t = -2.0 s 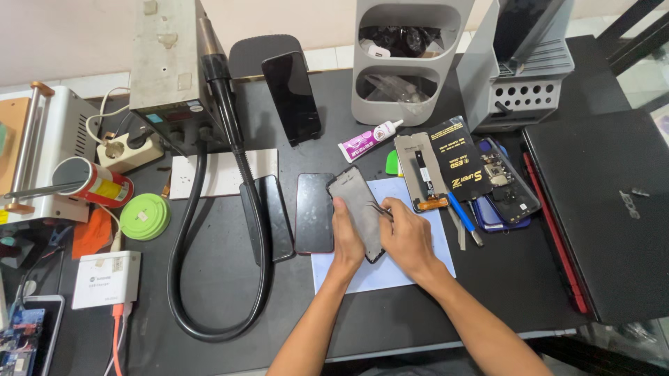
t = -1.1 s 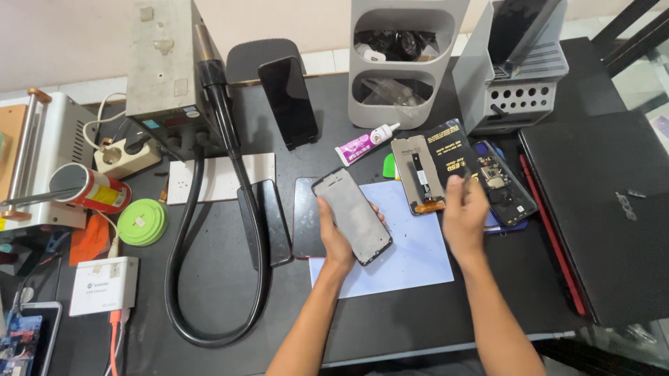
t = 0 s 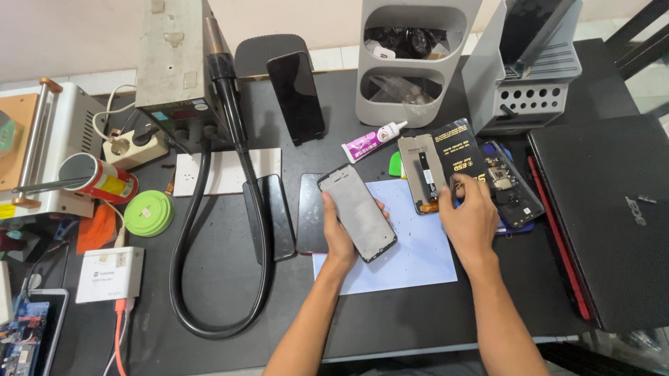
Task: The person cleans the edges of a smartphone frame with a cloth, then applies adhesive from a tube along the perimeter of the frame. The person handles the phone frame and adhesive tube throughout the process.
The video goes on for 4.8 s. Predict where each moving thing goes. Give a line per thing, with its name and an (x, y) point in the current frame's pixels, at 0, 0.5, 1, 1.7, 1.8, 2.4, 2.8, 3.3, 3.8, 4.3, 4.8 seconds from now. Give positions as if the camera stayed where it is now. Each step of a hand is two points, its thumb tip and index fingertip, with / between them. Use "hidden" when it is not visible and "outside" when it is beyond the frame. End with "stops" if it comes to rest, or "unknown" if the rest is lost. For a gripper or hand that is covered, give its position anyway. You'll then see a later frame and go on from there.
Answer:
metal tweezers: (454, 191) (455, 209) stops
left hand: (321, 194)/(371, 199) (331, 200)/(376, 203) (336, 201)/(377, 204) (341, 202)/(375, 203) (342, 203)/(376, 202) (333, 194)/(380, 202) (325, 190)/(371, 190) (344, 191)/(368, 181) (344, 193)/(367, 188) (347, 191)/(369, 187) (308, 189)/(368, 185)
right hand: (445, 191)/(456, 178) (385, 214)/(390, 207) (393, 207)/(393, 208) (387, 212)/(389, 209) (387, 212)/(388, 208) (411, 205)/(408, 214) (395, 209)/(393, 212) (394, 214)/(391, 211) (386, 221)/(384, 213) (388, 223)/(387, 213) (385, 227)/(386, 225)

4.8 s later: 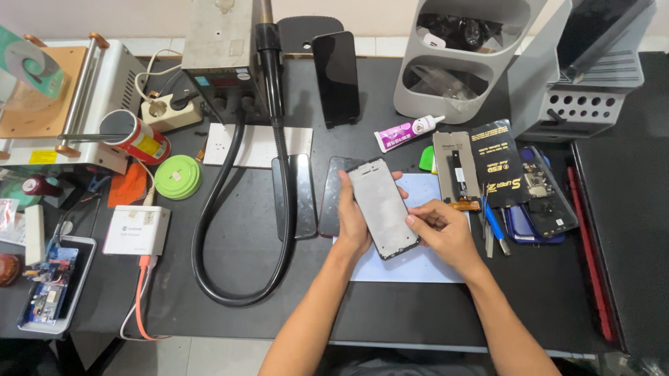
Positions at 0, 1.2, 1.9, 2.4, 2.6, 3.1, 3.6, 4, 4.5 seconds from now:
smartphone frame with grey backing: (383, 209) (411, 219) (392, 198) (395, 201) (398, 204) (399, 207) (399, 209) (403, 218) (404, 222)
metal tweezers: (483, 213) hidden (483, 205) (485, 179) (452, 194) (429, 192) (429, 192) (437, 190) (436, 187)
left hand: (338, 171)/(398, 175) (395, 189)/(436, 203) (369, 185)/(412, 179) (371, 189)/(415, 185) (376, 190)/(418, 190) (376, 192)/(408, 195) (376, 190)/(415, 198) (387, 196)/(426, 209) (391, 199)/(428, 216)
right hand: (410, 220)/(410, 218) (412, 178)/(413, 165) (476, 200)/(493, 204) (497, 165)/(500, 164) (456, 179)/(455, 174) (418, 195)/(418, 180) (419, 197)/(422, 183) (422, 192)/(421, 181) (425, 191)/(424, 183)

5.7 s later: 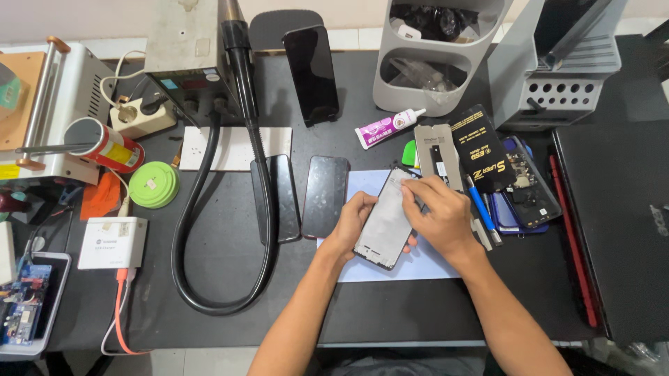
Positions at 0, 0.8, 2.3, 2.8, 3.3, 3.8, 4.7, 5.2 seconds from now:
smartphone frame with grey backing: (389, 218) (391, 220) (393, 233) stops
metal tweezers: (415, 181) (422, 181) (424, 188) (438, 181) stops
left hand: (374, 196)/(413, 211) (378, 198)/(419, 206) (386, 209)/(421, 229) stops
right hand: (405, 189)/(405, 184) (417, 182)/(419, 172) (417, 185)/(412, 178) (421, 186)/(426, 174) (418, 182)/(422, 181) (423, 181)/(424, 179) (417, 183)/(420, 185) (414, 187)/(418, 182)

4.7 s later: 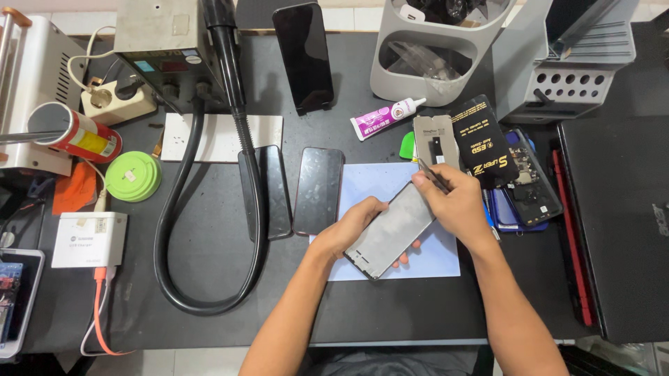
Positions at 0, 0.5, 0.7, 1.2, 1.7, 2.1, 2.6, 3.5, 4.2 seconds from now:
smartphone frame with grey backing: (392, 230) (392, 229) (393, 227) (380, 241) (379, 240) (380, 240) (380, 240) (380, 230) (379, 232)
metal tweezers: (435, 178) (435, 176) (433, 176) (398, 192) (426, 187) (420, 184) (426, 183) (409, 193) (415, 195)
left hand: (384, 207)/(417, 224) (385, 204)/(419, 225) (385, 205)/(421, 220) (388, 192)/(410, 214) (387, 193)/(413, 219) (384, 188)/(414, 214) (386, 192)/(415, 216) (375, 181)/(412, 205) (376, 182)/(409, 205)
right hand: (415, 178)/(418, 179) (412, 182)/(416, 177) (416, 177)/(418, 176) (406, 194)/(399, 185) (411, 179)/(412, 175) (399, 190)/(406, 185) (408, 183)/(411, 178) (393, 190)/(406, 192) (399, 188)/(408, 190)

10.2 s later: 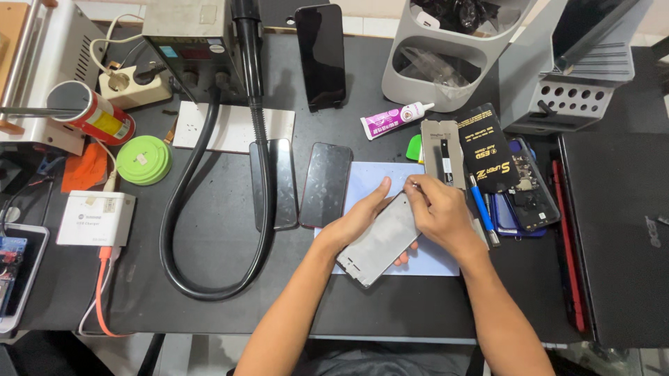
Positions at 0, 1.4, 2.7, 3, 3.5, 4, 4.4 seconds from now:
smartphone frame with grey backing: (380, 238) (385, 237) (381, 207) stops
metal tweezers: (420, 192) (441, 175) (413, 183) (411, 183) (415, 182) (429, 176) (427, 175)
left hand: (387, 179)/(419, 220) (382, 177)/(419, 217) (346, 180)/(392, 173) (346, 181)/(391, 172) (345, 180)/(388, 172) (347, 176)/(399, 178) (348, 177)/(402, 179)
right hand: (408, 187)/(410, 184) (426, 176)/(427, 186) (395, 175)/(400, 157) (393, 174)/(397, 158) (396, 176)/(397, 161) (411, 172)/(402, 163) (409, 173)/(400, 162)

